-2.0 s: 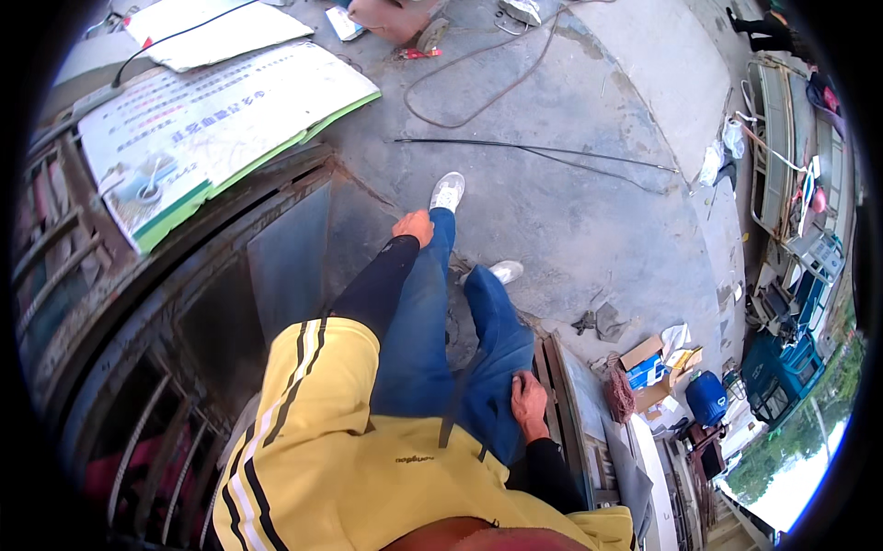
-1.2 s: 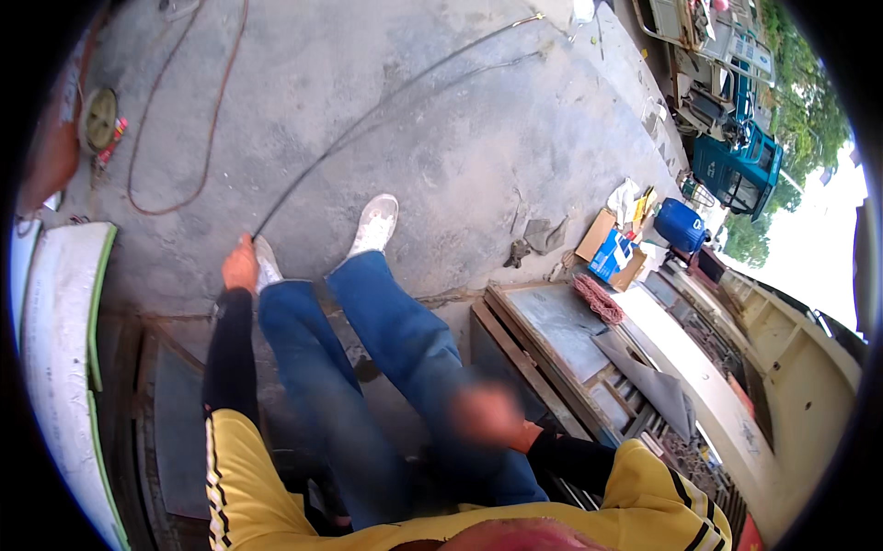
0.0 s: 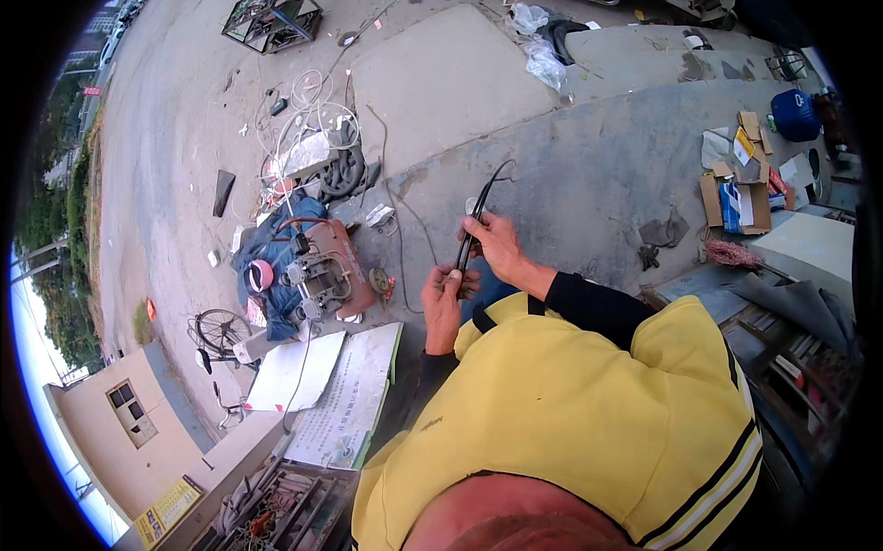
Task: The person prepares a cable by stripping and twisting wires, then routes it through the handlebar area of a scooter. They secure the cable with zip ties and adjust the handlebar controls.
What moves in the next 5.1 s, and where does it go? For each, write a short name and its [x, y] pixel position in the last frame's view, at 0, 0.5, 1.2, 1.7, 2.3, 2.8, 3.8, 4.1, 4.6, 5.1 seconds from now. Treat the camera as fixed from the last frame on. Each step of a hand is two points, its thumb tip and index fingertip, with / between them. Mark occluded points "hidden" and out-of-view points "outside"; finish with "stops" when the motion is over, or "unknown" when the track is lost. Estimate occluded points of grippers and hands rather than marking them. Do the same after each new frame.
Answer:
black brake cable with metal tip: [472, 227] [533, 161] [661, 83] outside outside outside outside outside outside outside
black cable with bent wire end: [465, 248] [391, 126] outside outside hidden hidden hidden hidden hidden hidden
left hand: [455, 268]/[459, 265] [390, 119]/[395, 122] outside outside outside outside outside outside outside outside
right hand: [467, 220]/[465, 230] [551, 104]/[537, 103] [684, 58]/[675, 47] outside outside outside outside outside outside outside

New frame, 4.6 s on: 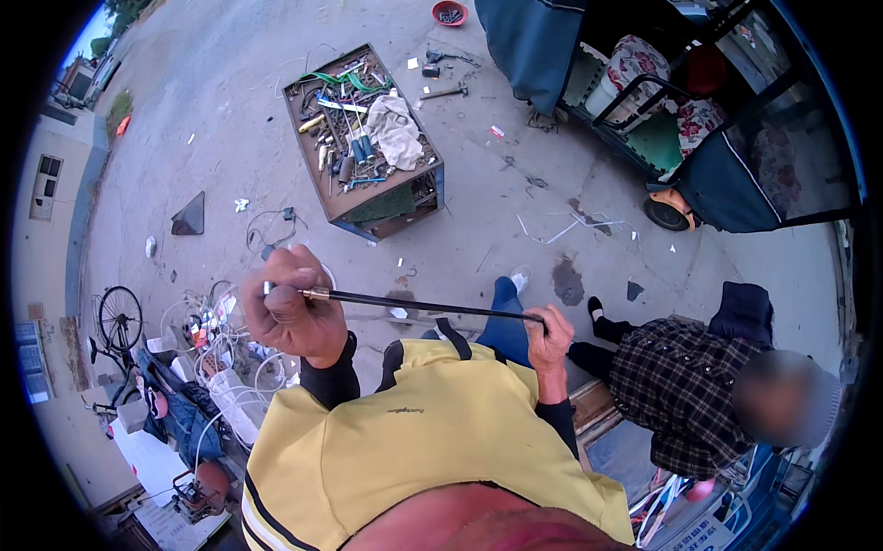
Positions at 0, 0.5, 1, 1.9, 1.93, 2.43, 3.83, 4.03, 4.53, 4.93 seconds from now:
black brake cable with metal tip: [462, 310] [533, 123] [505, 27] outside outside outside [418, 23] [426, 18] [440, 2] [424, 17]
left hand: [265, 302]/[297, 281] [373, 72]/[387, 72] outside outside outside outside outside outside outside outside
right hand: [521, 317]/[528, 311] [570, 163]/[572, 162] [554, 70]/[556, 74] outside outside outside [400, 28]/[402, 37] [398, 19]/[397, 25] outside outside/[369, 3]

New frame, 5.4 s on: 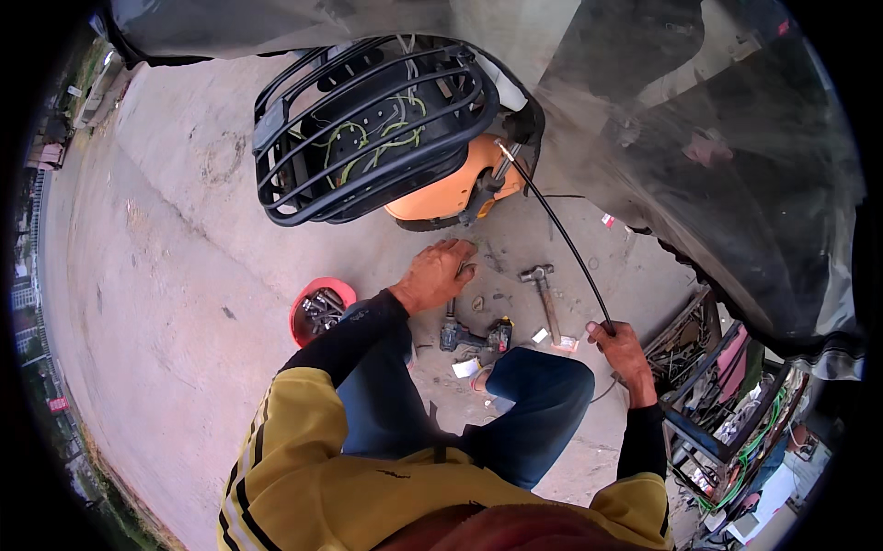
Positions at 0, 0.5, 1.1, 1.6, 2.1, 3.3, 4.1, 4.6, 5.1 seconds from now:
black brake cable with metal tip: [586, 275] [589, 199] [645, 224] [605, 264] [567, 297] hidden hidden hidden [586, 286]
scooter front end with orange fender and black basket: [421, 165] [423, 144] [434, 154] [500, 163] [550, 196] [550, 196] [550, 196] [550, 196] [520, 191]
left hand: [467, 271]/[464, 256] [403, 214]/[386, 186] [423, 245]/[415, 215] [435, 265]/[443, 242] [432, 246]/[440, 233] [268, 403]/[254, 378] [243, 288]/[208, 279] [483, 446]/[446, 526] [599, 311]/[588, 267]
right hand: [588, 327]/[594, 345] [589, 222]/[577, 242] [639, 248]/[620, 256] [605, 222]/[589, 230] [611, 251]/[595, 256] [557, 230]/[544, 238] [530, 119]/[522, 134] [601, 194]/[588, 203] [598, 207]/[585, 212]

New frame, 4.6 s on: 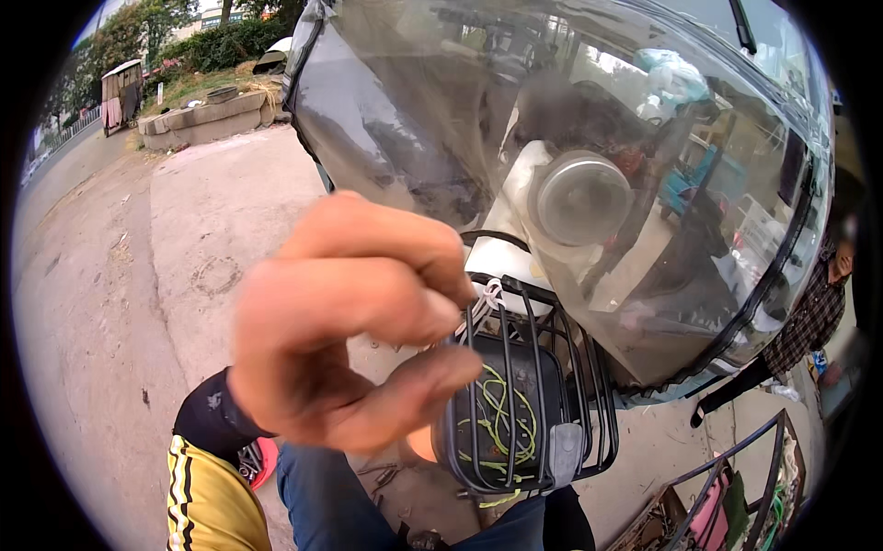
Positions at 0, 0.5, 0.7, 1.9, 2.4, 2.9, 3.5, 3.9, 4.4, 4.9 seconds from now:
black brake cable with metal tip: hidden [529, 493] [528, 411] [522, 411] [510, 412] [497, 411] [523, 413] [492, 379] [479, 361] [472, 341]
scooter front end with orange fender and black basket: [504, 413] [469, 395] [401, 390] [425, 355] [397, 341] stops
clear plastic scooter rain cover: [566, 179] [566, 179] [566, 179] [527, 295] [496, 235] [480, 210] [553, 305] [539, 316] [539, 308] [562, 233]
left hand: [456, 359]/[436, 320] [546, 443]/[532, 409] [511, 414]/[462, 400] [589, 331]/[568, 298] [556, 306]/[548, 272] [575, 245]/[565, 213] [599, 242]/[587, 244] [568, 211]/[556, 198] [547, 243]/[543, 231] [501, 272]/[501, 250]
right hand: [546, 399]/[533, 409] [543, 418]/[530, 425] [531, 413]/[521, 423] [527, 424]/[515, 438] [519, 429]/[509, 444] [505, 430]/[495, 445] [525, 431]/[518, 445] [497, 386]/[483, 405] [481, 365]/[466, 383] [473, 349]/[459, 364]

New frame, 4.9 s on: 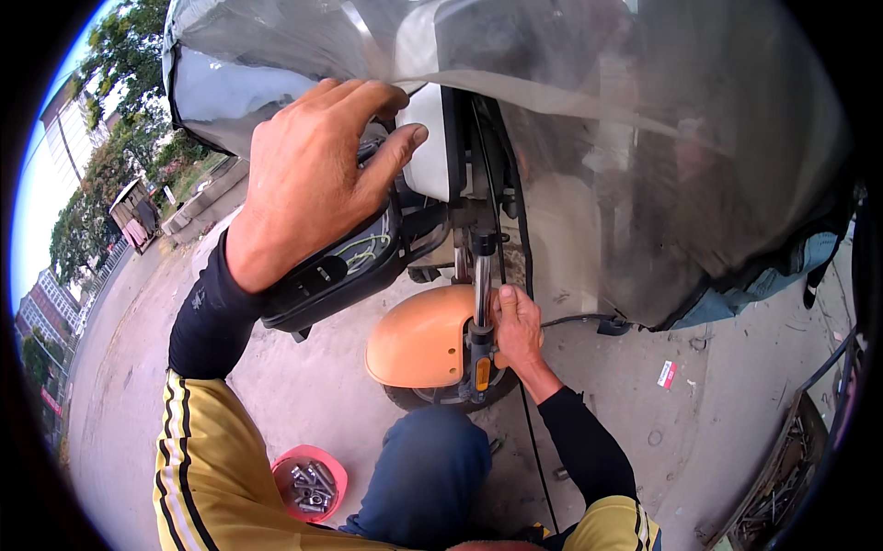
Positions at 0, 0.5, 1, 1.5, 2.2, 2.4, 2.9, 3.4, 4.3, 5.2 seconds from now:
black brake cable with metal tip: [502, 275] [497, 281] [480, 304] [516, 283] [502, 289] [489, 289] [515, 291] [582, 295] [565, 278] [565, 294]
clear plastic scooter rain cover: [552, 96] [507, 72] [511, 58] [509, 68] [477, 52] [479, 66] [513, 84] [521, 100] [569, 134] [565, 158]
left hand: [407, 132]/[393, 106] [419, 125]/[347, 92] [428, 118]/[390, 114] [417, 114]/[400, 122] [407, 136]/[393, 146] [405, 130]/[391, 144] [397, 134]/[382, 144] [389, 125]/[382, 130] [457, 38]/[456, 15] [460, 46]/[459, 29]
right hand: [505, 286]/[498, 311] [492, 311]/[491, 340] [487, 308]/[485, 343] [521, 288]/[511, 321] [508, 295]/[492, 326] [490, 302]/[476, 327] [511, 301]/[499, 319] [589, 303]/[577, 317] [575, 293]/[574, 305] [572, 306]/[575, 319]

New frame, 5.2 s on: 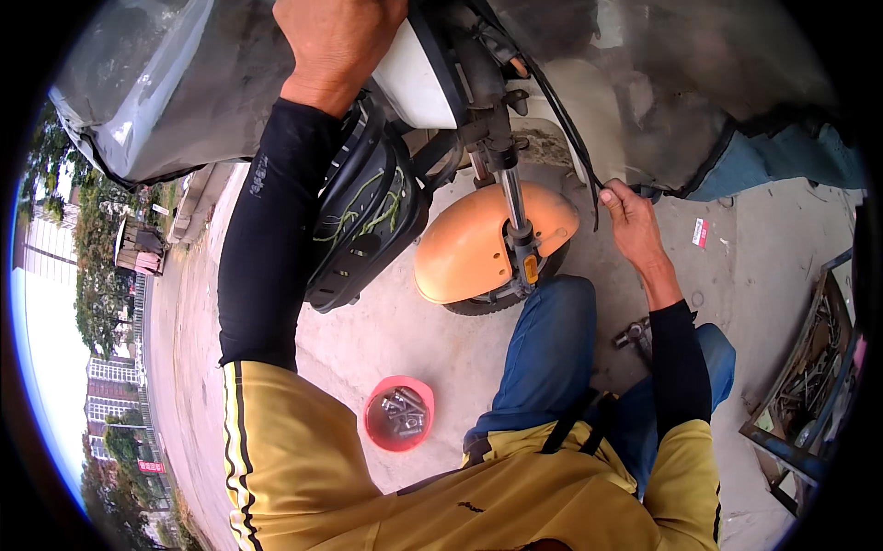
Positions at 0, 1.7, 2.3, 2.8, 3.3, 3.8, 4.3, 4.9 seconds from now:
black brake cable with metal tip: [593, 176] [593, 103] [580, 133] [574, 118] [531, 152] [557, 159] [563, 180] [545, 139]
clear plastic scooter rain cover: [579, 62] outside [582, 19] [569, 17] outside outside outside outside
left hand: outside outside outside outside [449, 30]/[425, 26] [462, 53]/[432, 47] [457, 54]/[425, 48] [438, 23]/[416, 19]
right hand: [603, 189]/[607, 200] [617, 135]/[602, 101] [592, 150]/[580, 124] [581, 131]/[573, 108] [543, 155]/[528, 153] [559, 150]/[552, 129] [560, 145]/[554, 129] [547, 147]/[544, 127]

